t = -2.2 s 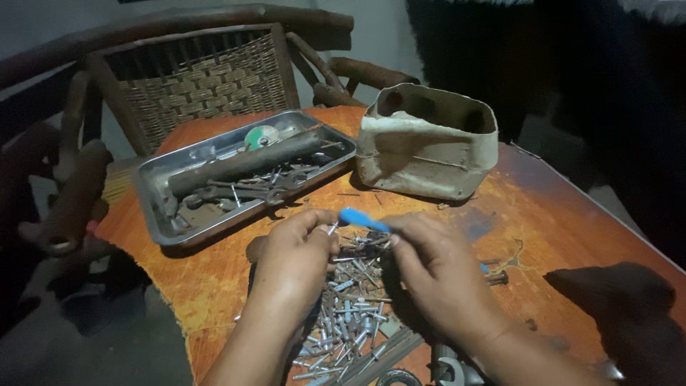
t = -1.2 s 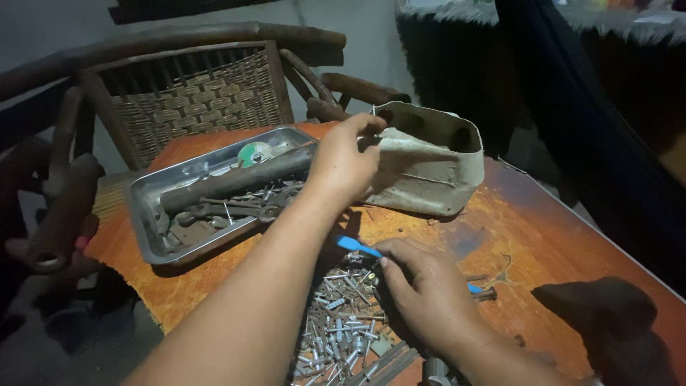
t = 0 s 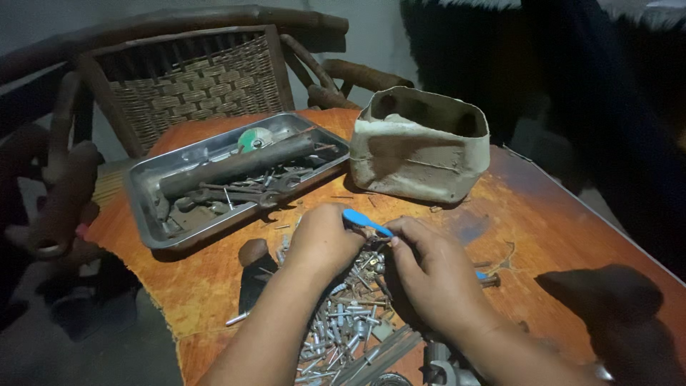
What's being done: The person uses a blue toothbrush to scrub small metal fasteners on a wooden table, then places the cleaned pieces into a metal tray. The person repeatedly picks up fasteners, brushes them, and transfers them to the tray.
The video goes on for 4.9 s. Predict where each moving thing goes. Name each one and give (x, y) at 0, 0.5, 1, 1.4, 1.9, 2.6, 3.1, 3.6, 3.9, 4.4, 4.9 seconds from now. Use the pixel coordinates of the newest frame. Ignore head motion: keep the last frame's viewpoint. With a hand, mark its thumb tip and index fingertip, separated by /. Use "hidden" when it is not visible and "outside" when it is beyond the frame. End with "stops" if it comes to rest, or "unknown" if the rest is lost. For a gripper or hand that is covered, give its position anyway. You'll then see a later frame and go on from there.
blue toothbrush: (379, 228) (380, 226) (372, 228) (361, 233) (374, 225) (380, 223) (375, 237) (375, 239) (373, 241) (373, 234) (376, 233)
silver rivet: hidden (342, 224) (335, 229) (335, 230) (334, 231) (332, 196) (382, 112) hidden hidden hidden hidden
left hand: (361, 235)/(351, 229) (333, 224)/(327, 233) (326, 232)/(328, 248) (326, 231)/(336, 247) (323, 239)/(334, 253) (326, 200)/(332, 222) (367, 120)/(369, 126) (374, 113)/(375, 119) (377, 123)/(382, 115) (340, 234)/(344, 228) (356, 255)/(349, 239)
right hand: (396, 242)/(389, 234) (397, 241)/(390, 229) (393, 245)/(381, 232) (380, 248)/(367, 236) (389, 241)/(380, 231) (394, 239)/(385, 232) (389, 250)/(383, 241) (388, 251)/(383, 243) (385, 253)/(379, 245) (389, 246)/(385, 236) (392, 245)/(385, 233)

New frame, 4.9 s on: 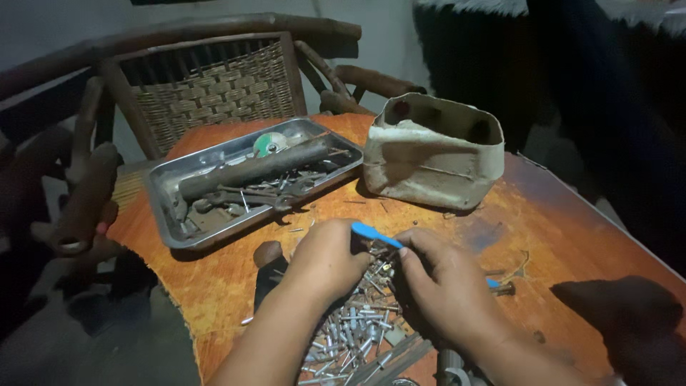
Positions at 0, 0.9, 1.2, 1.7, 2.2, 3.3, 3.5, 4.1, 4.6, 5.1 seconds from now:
blue toothbrush: (388, 240) (391, 229) (379, 239) (390, 226) (384, 237) (380, 241) (389, 228) (382, 234) (391, 230) (394, 224)
long rusty nail: hidden (362, 216) (361, 213) (308, 182) (296, 178) (272, 184) stops
left hand: (367, 261)/(361, 246) (339, 236)/(349, 254) (340, 241)/(349, 264) (288, 204)/(295, 219) (271, 176)/(266, 179) (312, 246)/(314, 232) (334, 217)/(338, 207) (348, 225)/(343, 216) (341, 228)/(346, 224) (349, 217)/(351, 212)

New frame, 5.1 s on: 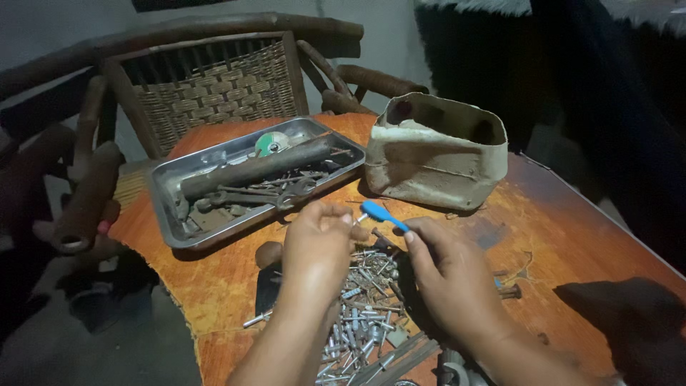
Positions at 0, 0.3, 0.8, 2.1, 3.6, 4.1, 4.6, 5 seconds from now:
blue toothbrush: (396, 222) (394, 229) (387, 238) (391, 233) (385, 233) (397, 225) (391, 234) (386, 238)
silver rivet: (360, 219) (370, 151) (391, 101) hidden hidden hidden hidden hidden
long rusty nail: hidden hidden hidden (367, 236) (361, 218) (358, 137) (390, 100) (403, 115)
left hand: (350, 215)/(352, 210) (359, 156)/(361, 147) (388, 139)/(395, 109) (346, 232)/(345, 230) (341, 235)/(360, 256) (347, 162)/(359, 180) (399, 115)/(407, 127) (401, 134)/(409, 122)
right hand: (411, 240)/(408, 236) (409, 243)/(405, 233) (400, 248)/(399, 246) (404, 244)/(403, 243) (399, 246)/(395, 240) (410, 241)/(407, 240) (404, 247)/(405, 248) (399, 250)/(401, 252)

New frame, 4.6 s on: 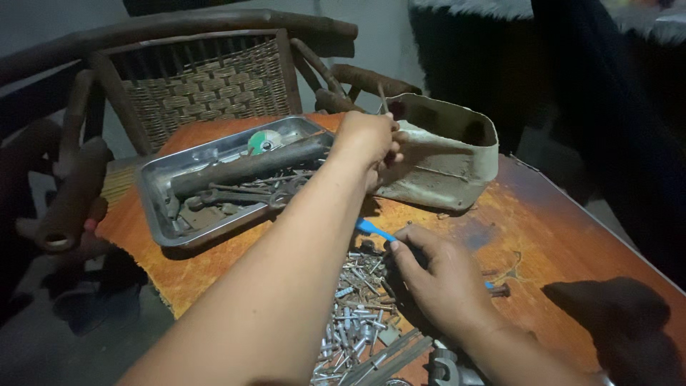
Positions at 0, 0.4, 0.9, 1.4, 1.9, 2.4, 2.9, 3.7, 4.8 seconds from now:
long rusty nail: (384, 101) (396, 116) hidden hidden hidden hidden hidden hidden hidden
small dark fastener: hidden hidden hidden hidden (362, 225) (344, 215) (341, 215) hidden hidden
left hand: (392, 116)/(400, 128) (394, 135)/(402, 123) (348, 250)/(348, 245) (350, 257)/(353, 253) (363, 233)/(362, 219) (333, 213)/(332, 213) (332, 213)/(333, 215) (401, 114)/(413, 105) (328, 229)/(330, 225)
right hand: (396, 247)/(397, 248) (391, 250)/(393, 252) (407, 241)/(405, 234) (398, 243)/(399, 241) (398, 241)/(391, 237) (392, 245)/(389, 240) (394, 241)/(390, 236) (394, 249)/(395, 249) (392, 248)/(390, 242)

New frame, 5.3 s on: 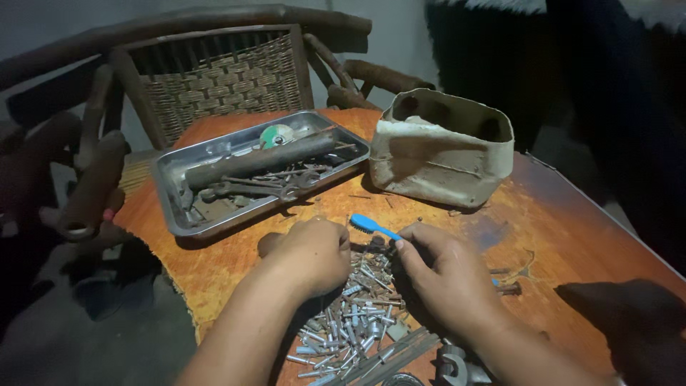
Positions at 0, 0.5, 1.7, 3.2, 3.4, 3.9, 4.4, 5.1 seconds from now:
blue toothbrush: (386, 232) (384, 227) (391, 220) (392, 220) (403, 214) (394, 227) stops
silver rivet: hidden (338, 219) (363, 222) (358, 217) (349, 190) hidden hidden hidden
left hand: (341, 255)/(342, 258) (359, 232)/(357, 217) (356, 227)/(363, 224) (355, 223)/(347, 215) (347, 199)/(345, 192) (394, 128)/(402, 124) (428, 150)/(428, 116) (340, 244)/(335, 241)
right hand: (400, 245)/(400, 245) (399, 241)/(396, 239) (407, 238)/(405, 235) (407, 235)/(405, 225) (417, 233)/(418, 227) (407, 242)/(408, 241) (406, 244)/(408, 244) (404, 246)/(409, 250)

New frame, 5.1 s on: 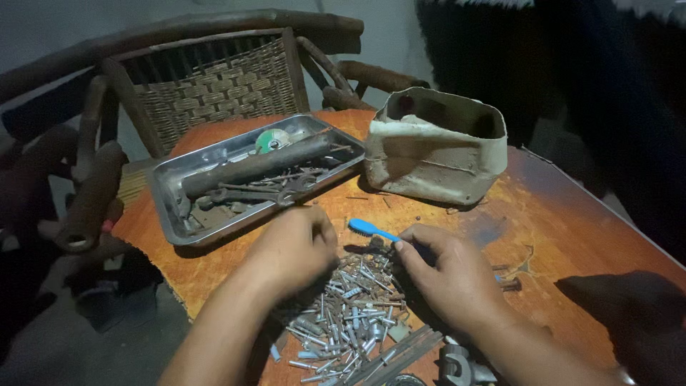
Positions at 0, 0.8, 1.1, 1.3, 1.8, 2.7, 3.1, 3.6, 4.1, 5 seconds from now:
blue toothbrush: (385, 234) (384, 234) (379, 231) (384, 225) (378, 230) (387, 221) (392, 218) (390, 235) (384, 241) (381, 236)
silver rivet: hidden hidden hidden (348, 223) (354, 219) (348, 223) (345, 189) (386, 147) (426, 105) hidden
left hand: (334, 249)/(330, 246) (345, 286)/(344, 280) (341, 233)/(334, 230) (347, 230)/(336, 229) (345, 233)/(330, 219) (346, 235)/(329, 219) (344, 203)/(330, 198) (399, 142)/(407, 130) (417, 167)/(421, 118) (353, 178)/(351, 170)
right hand: (398, 249)/(404, 252) (394, 246)/(401, 246) (391, 244)/(390, 241) (396, 238)/(397, 233) (392, 244)/(391, 236) (401, 236)/(401, 229) (406, 235)/(407, 229) (400, 247)/(399, 239) (393, 253)/(398, 249) (393, 249)/(394, 246)

